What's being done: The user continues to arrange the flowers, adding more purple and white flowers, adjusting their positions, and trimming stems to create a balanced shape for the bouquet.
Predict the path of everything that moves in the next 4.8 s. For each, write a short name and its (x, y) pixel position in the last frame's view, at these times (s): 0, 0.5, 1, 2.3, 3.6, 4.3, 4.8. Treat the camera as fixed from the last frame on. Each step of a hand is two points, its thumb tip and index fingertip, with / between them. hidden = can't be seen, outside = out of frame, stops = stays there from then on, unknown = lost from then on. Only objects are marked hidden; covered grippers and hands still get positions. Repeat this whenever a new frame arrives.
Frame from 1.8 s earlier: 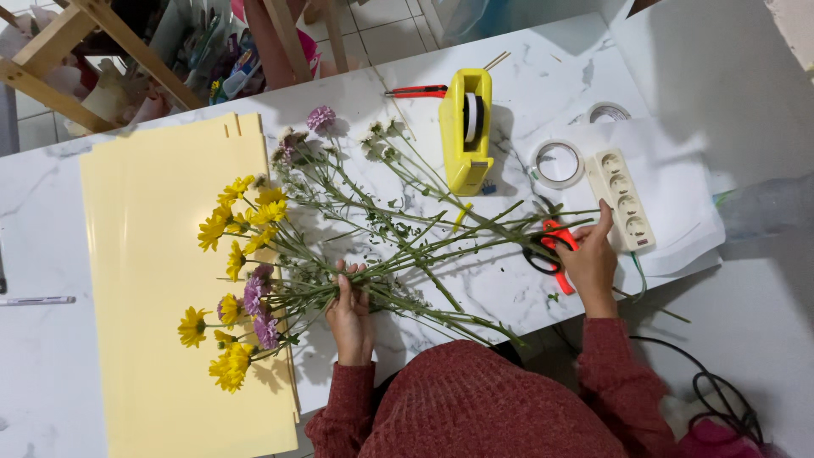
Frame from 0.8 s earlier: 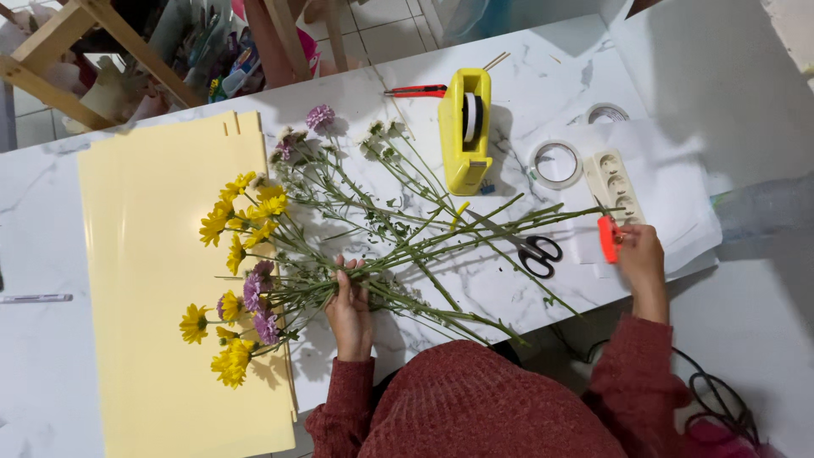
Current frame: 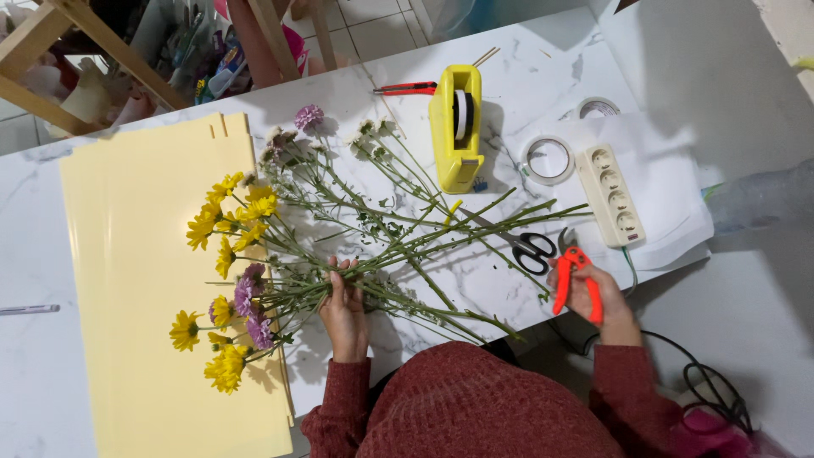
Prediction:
orange-handled pruning shears: (572, 265) (541, 257) (546, 250) (535, 255) (485, 257) stops
long stem of small white flowers: (352, 205) (352, 205) (352, 205) (352, 205) (352, 205) (369, 218) (378, 217)
right hand: (575, 273)/(560, 263) (534, 269)/(529, 272) (534, 259)/(531, 258) (510, 268)/(527, 261) (485, 264)/(461, 262) (505, 259)/(498, 254) (433, 250)/(424, 248)

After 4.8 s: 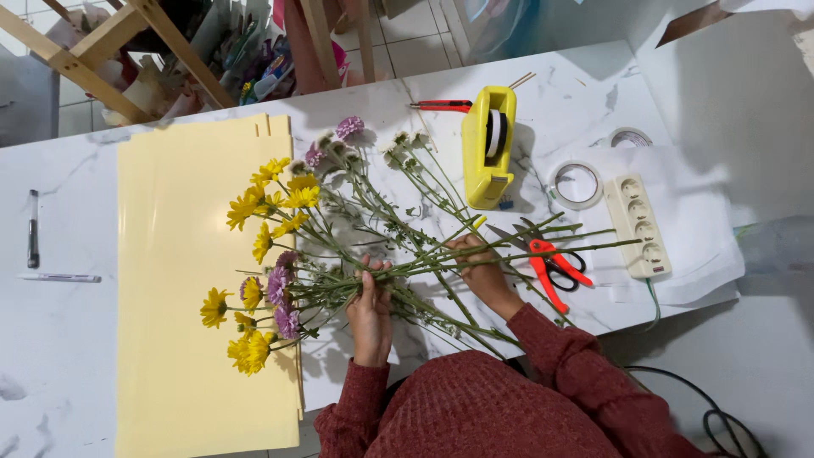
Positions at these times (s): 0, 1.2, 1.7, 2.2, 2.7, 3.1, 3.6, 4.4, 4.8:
bouquet of yellow and purple flowers: (346, 275) (367, 273) (367, 279) (375, 281) stops
long stem of small white flowers: (404, 224) (399, 234) (399, 234) (412, 207) (421, 158) (437, 151) (436, 186) stops
left hand: (366, 271)/(367, 257) (388, 268)/(388, 254) (392, 274)/(393, 260) (403, 278)/(402, 261) (408, 279)/(407, 260) (404, 279)/(401, 260) stops
right hand: (456, 261)/(447, 258) (448, 238)/(439, 235) (408, 249)/(410, 245) (413, 212)/(411, 210) (421, 161)/(413, 154) (431, 150)/(428, 155) (439, 194)/(434, 187) (435, 189)/(435, 185) (463, 160)/(460, 155)

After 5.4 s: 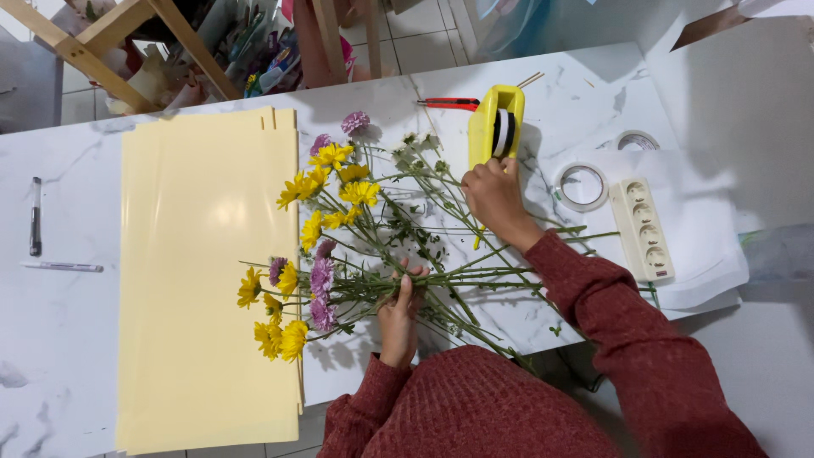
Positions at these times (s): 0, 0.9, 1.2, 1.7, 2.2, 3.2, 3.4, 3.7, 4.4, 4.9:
long stem of small white flowers: (463, 186) (485, 140) (460, 144) (366, 239) (350, 254) (391, 250) (394, 256) (391, 256) (370, 249) (359, 246)
left hand: (409, 277)/(406, 261) (408, 280)/(406, 262) (403, 275)/(401, 260) (403, 270)/(403, 258) (406, 286)/(410, 281) (404, 264)/(406, 259) (403, 267)/(402, 256) (403, 269)/(402, 256) (404, 268)/(403, 255) (403, 267)/(409, 257)
right hand: (466, 187)/(469, 187) (496, 144)/(497, 144) (473, 147)/(473, 148) (382, 224)/(380, 225) (363, 253)/(369, 253) (403, 262)/(401, 254) (456, 276)/(456, 276) (448, 292)/(447, 286) (405, 258)/(408, 256) (405, 257)/(409, 258)

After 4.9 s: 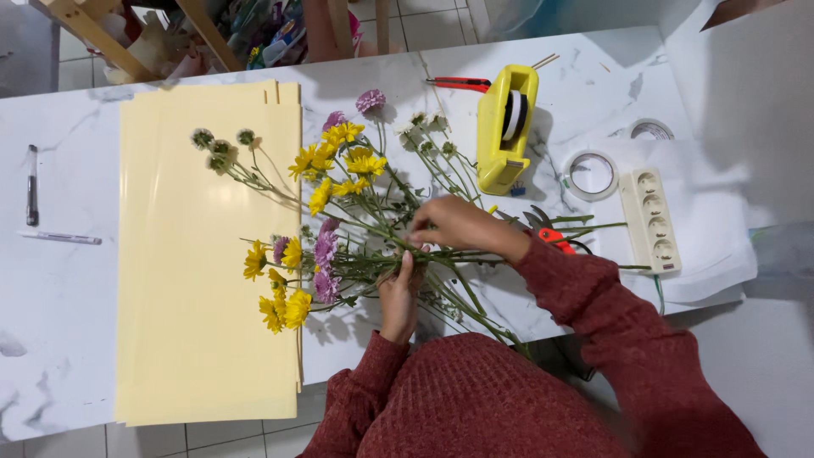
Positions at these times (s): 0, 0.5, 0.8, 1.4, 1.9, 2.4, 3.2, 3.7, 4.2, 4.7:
long stem of small white flowers: (366, 226) (366, 225) (360, 224) (312, 218) (315, 217) (318, 213) (322, 215) (333, 210) stops
left hand: (410, 250)/(415, 240) (417, 248)/(411, 238) (415, 248)/(411, 239) (418, 260)/(417, 251) (417, 268)/(412, 258) (413, 253)/(412, 238) (413, 263)/(415, 253) (423, 263)/(424, 255) (415, 249)/(410, 238) (411, 250)/(406, 239)
right hand: (412, 239)/(416, 241) (430, 260)/(428, 253) (417, 251)/(420, 244) (362, 237)/(365, 237) (368, 233)/(355, 228) (408, 221)/(406, 223) (382, 242)/(385, 240) (397, 240)/(399, 239) (426, 243)/(422, 246) (415, 249)/(424, 254)

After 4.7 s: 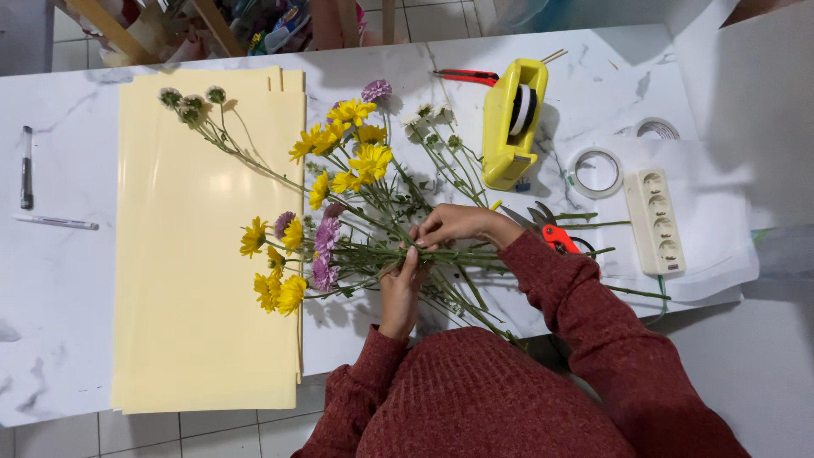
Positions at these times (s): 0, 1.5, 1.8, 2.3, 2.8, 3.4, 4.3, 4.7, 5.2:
long stem of small white flowers: (334, 202) (383, 229) (403, 234) (415, 240) (412, 238) (433, 237) (428, 229) (434, 230) (425, 227)
right hand: (418, 244)/(427, 250) (514, 262)/(511, 261) (520, 289)/(517, 291) (502, 278)/(494, 260) (493, 262)/(480, 250) (513, 237)/(506, 242) (435, 230)/(436, 231) (446, 228)/(443, 229) (432, 225)/(430, 224)

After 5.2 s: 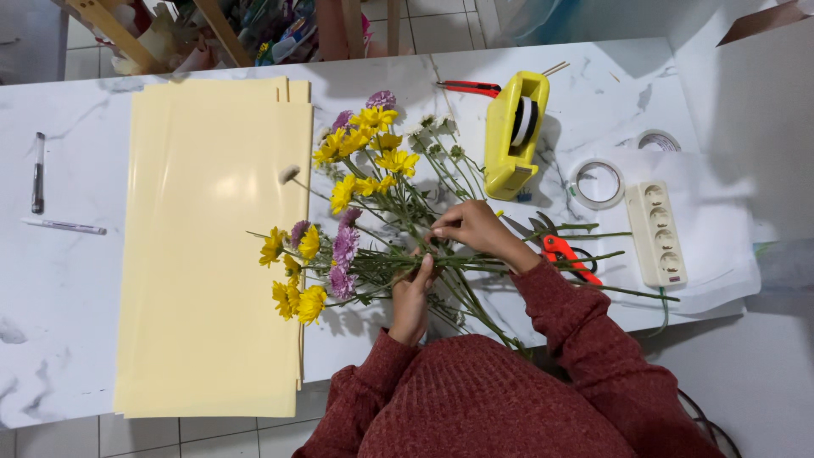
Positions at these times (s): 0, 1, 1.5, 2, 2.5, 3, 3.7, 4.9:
long stem of small white flowers: (429, 235) (430, 235) (430, 246) (445, 254) (441, 255) (443, 254) (439, 254) (434, 247)
right hand: (435, 234)/(434, 232) (437, 229)/(431, 228) (438, 245)/(438, 245) (458, 257)/(461, 257) (456, 257)/(451, 254) (471, 257)/(452, 254) (448, 263)/(441, 261) (447, 251)/(437, 242)

